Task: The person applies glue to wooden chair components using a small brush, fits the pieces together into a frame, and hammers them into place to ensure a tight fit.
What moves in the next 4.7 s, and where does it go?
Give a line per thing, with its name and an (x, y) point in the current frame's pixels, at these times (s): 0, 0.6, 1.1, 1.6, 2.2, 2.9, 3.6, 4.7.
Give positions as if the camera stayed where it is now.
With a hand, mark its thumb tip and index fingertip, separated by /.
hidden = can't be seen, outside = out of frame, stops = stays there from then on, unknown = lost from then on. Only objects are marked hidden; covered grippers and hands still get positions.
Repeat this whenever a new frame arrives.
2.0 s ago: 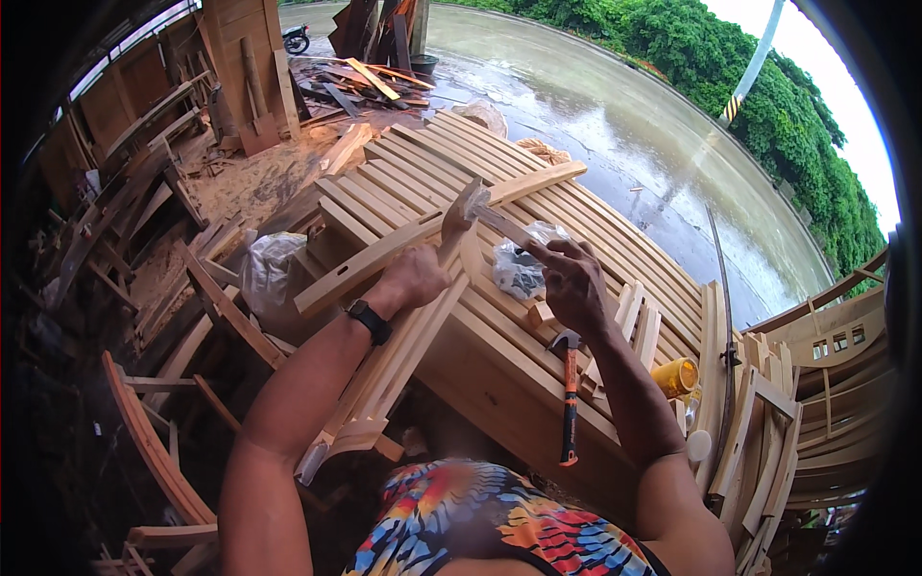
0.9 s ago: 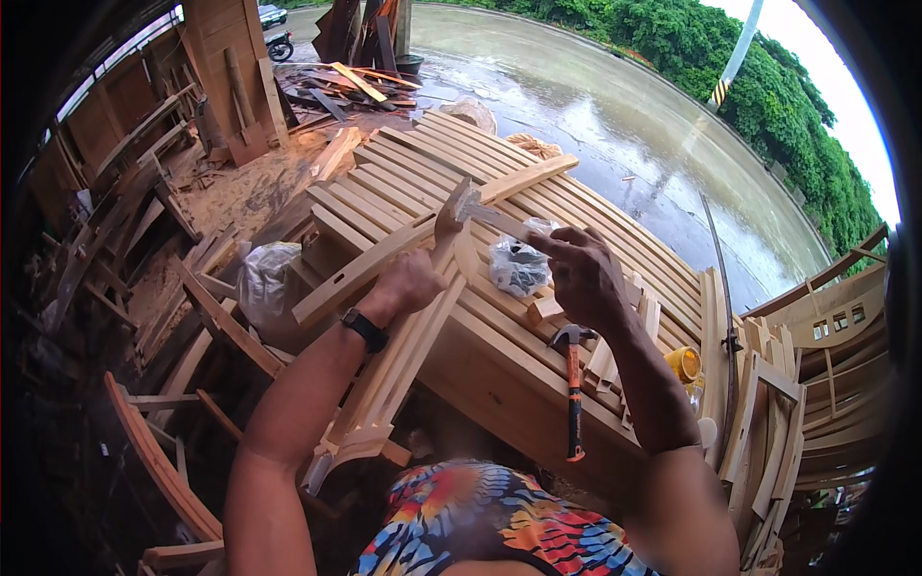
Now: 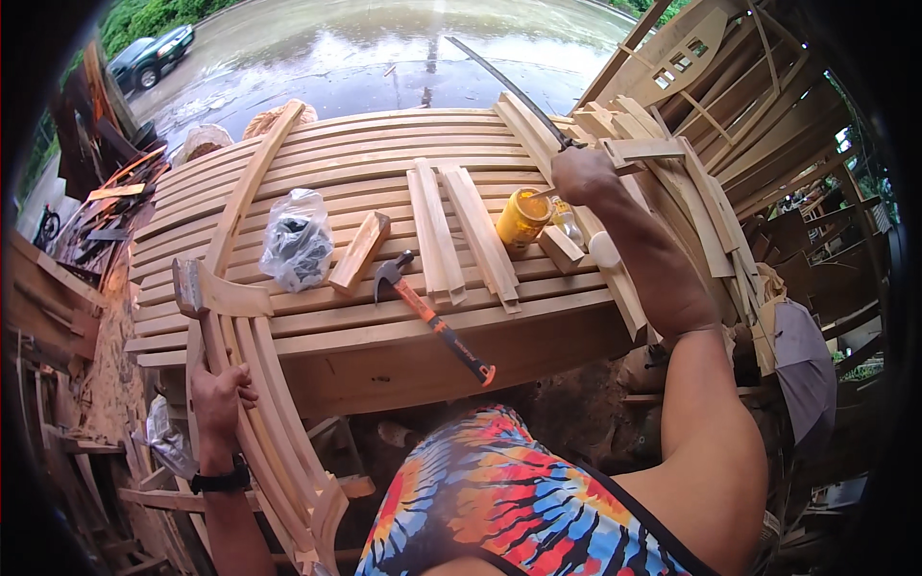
slatted wooden chair backrest: (256, 410) (277, 409) (250, 417) (242, 409) (247, 411) (226, 413) (157, 516) (239, 456)
flat wooden glue stick: (555, 190) (553, 198) (583, 202) (571, 196) (557, 184) (564, 187) (556, 185) (501, 220)
left hand: (237, 366)/(229, 354) (262, 373)/(251, 372) (232, 413)/(227, 415) (220, 438)/(206, 452) (201, 450)/(214, 441) (195, 473)/(198, 467) (153, 514)/(119, 498) (247, 469)/(242, 461)
right hand: (563, 179)/(565, 176) (574, 185)/(567, 189) (600, 203)/(592, 199) (590, 203)/(580, 196) (578, 190)/(568, 184) (587, 195)/(576, 187) (580, 195)/(568, 183) (533, 233)/(513, 215)

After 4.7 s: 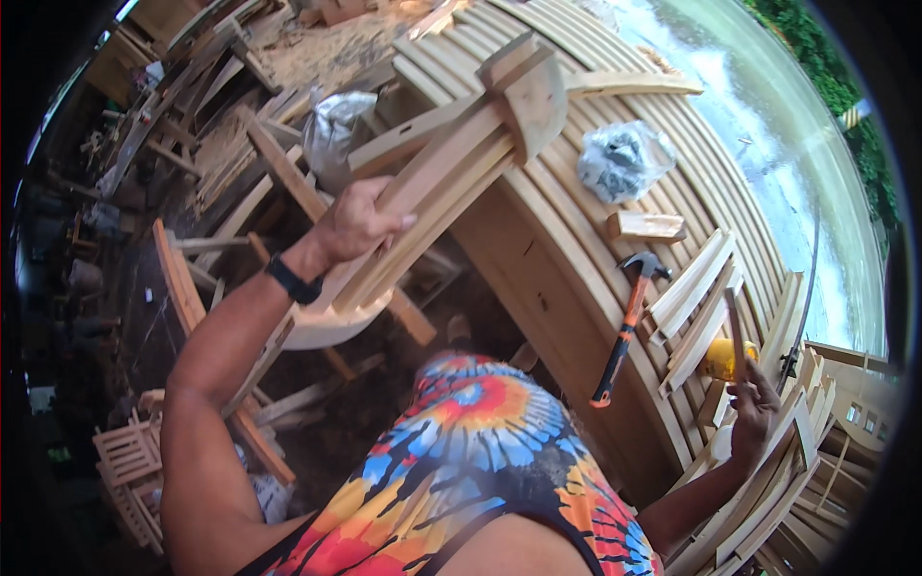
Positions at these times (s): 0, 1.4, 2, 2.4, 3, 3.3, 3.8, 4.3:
slatted wooden chair backrest: (418, 204) (442, 204) (448, 203) (448, 206) (447, 209) stops
flat wooden glue stick: (739, 346) (608, 129) (628, 132) (625, 142) (589, 168) (604, 162) (593, 159) (619, 158)
left hand: (411, 219)/(411, 209) (427, 246)/(428, 218) (432, 250)/(431, 222) (436, 253)/(435, 226) stops
right hand: (741, 379)/(746, 354) (635, 188)/(620, 145) (658, 182)/(646, 145) (652, 187)/(639, 151) (616, 228)/(608, 187) (632, 220)/(623, 186) (620, 218)/(606, 177) (646, 214)/(637, 174)

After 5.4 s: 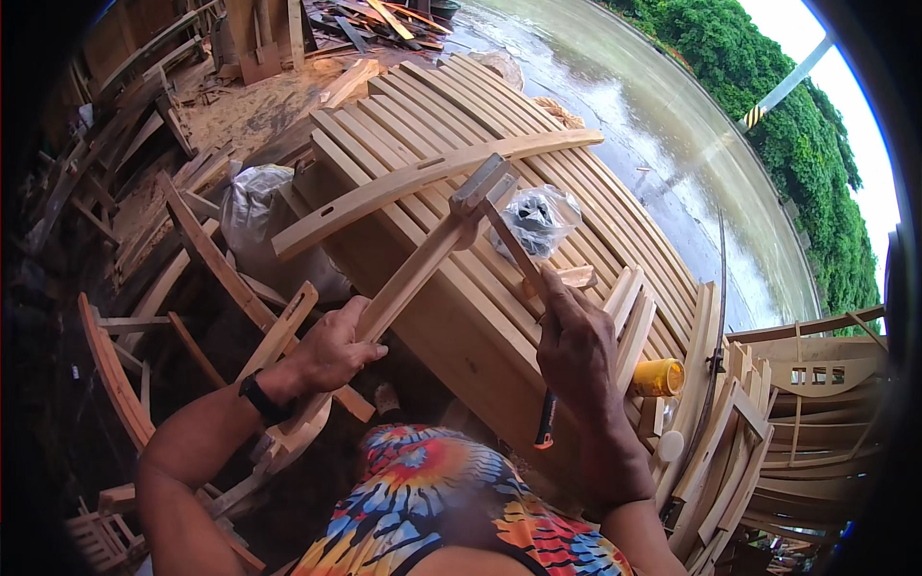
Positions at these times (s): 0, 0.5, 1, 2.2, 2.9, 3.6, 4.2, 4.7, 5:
flat wooden glue stick: (523, 261) (521, 255) (530, 248) (570, 209) (562, 214) (523, 245) (519, 237) (556, 202) (544, 203)
right hand: (556, 309)/(547, 269) (560, 306)/(544, 271) (569, 299)/(554, 262) (597, 251)/(582, 219) (593, 256)/(576, 225) (556, 294)/(542, 259) (553, 289)/(537, 253) (586, 245)/(575, 209) (573, 249)/(561, 212)

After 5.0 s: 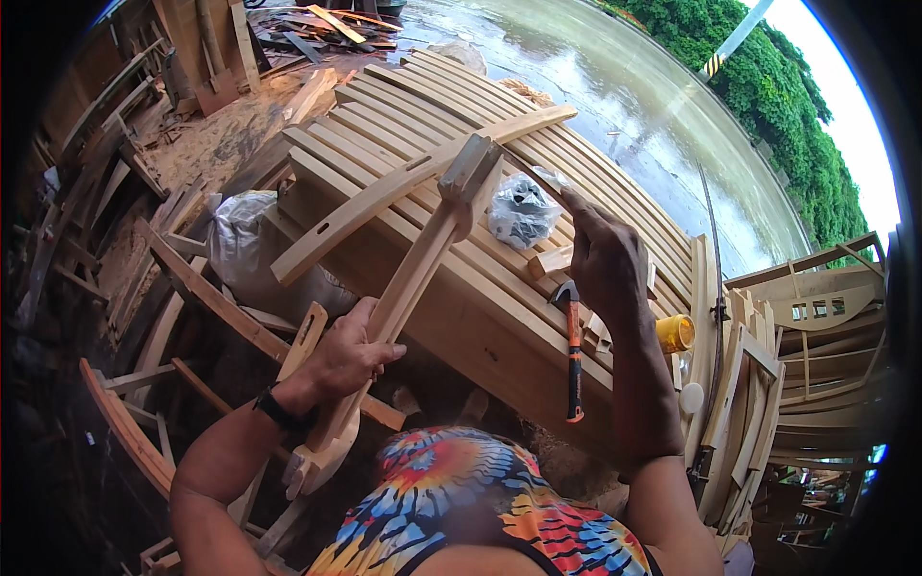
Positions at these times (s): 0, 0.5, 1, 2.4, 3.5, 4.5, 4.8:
slatted wooden chair backrest: (396, 301) (396, 298) (397, 311) (461, 178) (438, 181) (444, 187) (452, 188)
flat wooden glue stick: (549, 187) (532, 219) (536, 247) (594, 301) (714, 342) (707, 355) (695, 347)
left hand: (402, 346)/(393, 318) (401, 346)/(394, 316) (410, 348)/(401, 327) (482, 121)/(470, 129) (449, 141)/(446, 149) (459, 149)/(455, 157) (461, 149)/(455, 164)
right hand: (583, 228)/(566, 193) (565, 263)/(549, 226) (572, 272)/(557, 247) (621, 337)/(615, 313) (691, 327)/(691, 326) (719, 375)/(714, 363) (702, 372)/(696, 355)

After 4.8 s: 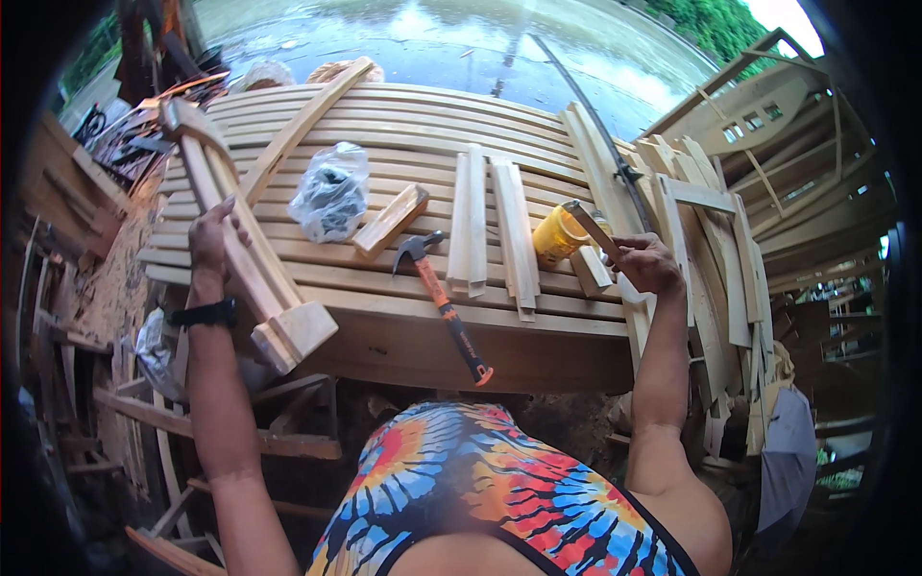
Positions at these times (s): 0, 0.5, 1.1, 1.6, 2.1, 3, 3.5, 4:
flat wooden glue stick: (599, 236) (354, 288) (333, 294) (336, 303) (330, 293) (344, 305) stops
left hand: (226, 197)/(231, 211) (241, 186)/(243, 197) stops
right hand: (621, 262)/(605, 244) (403, 292)/(369, 281) (374, 287)/(344, 287) (399, 283)/(350, 294) (380, 281)/(342, 279) (403, 289)/(361, 295) (393, 289)/(351, 300) (408, 289)/(358, 297)

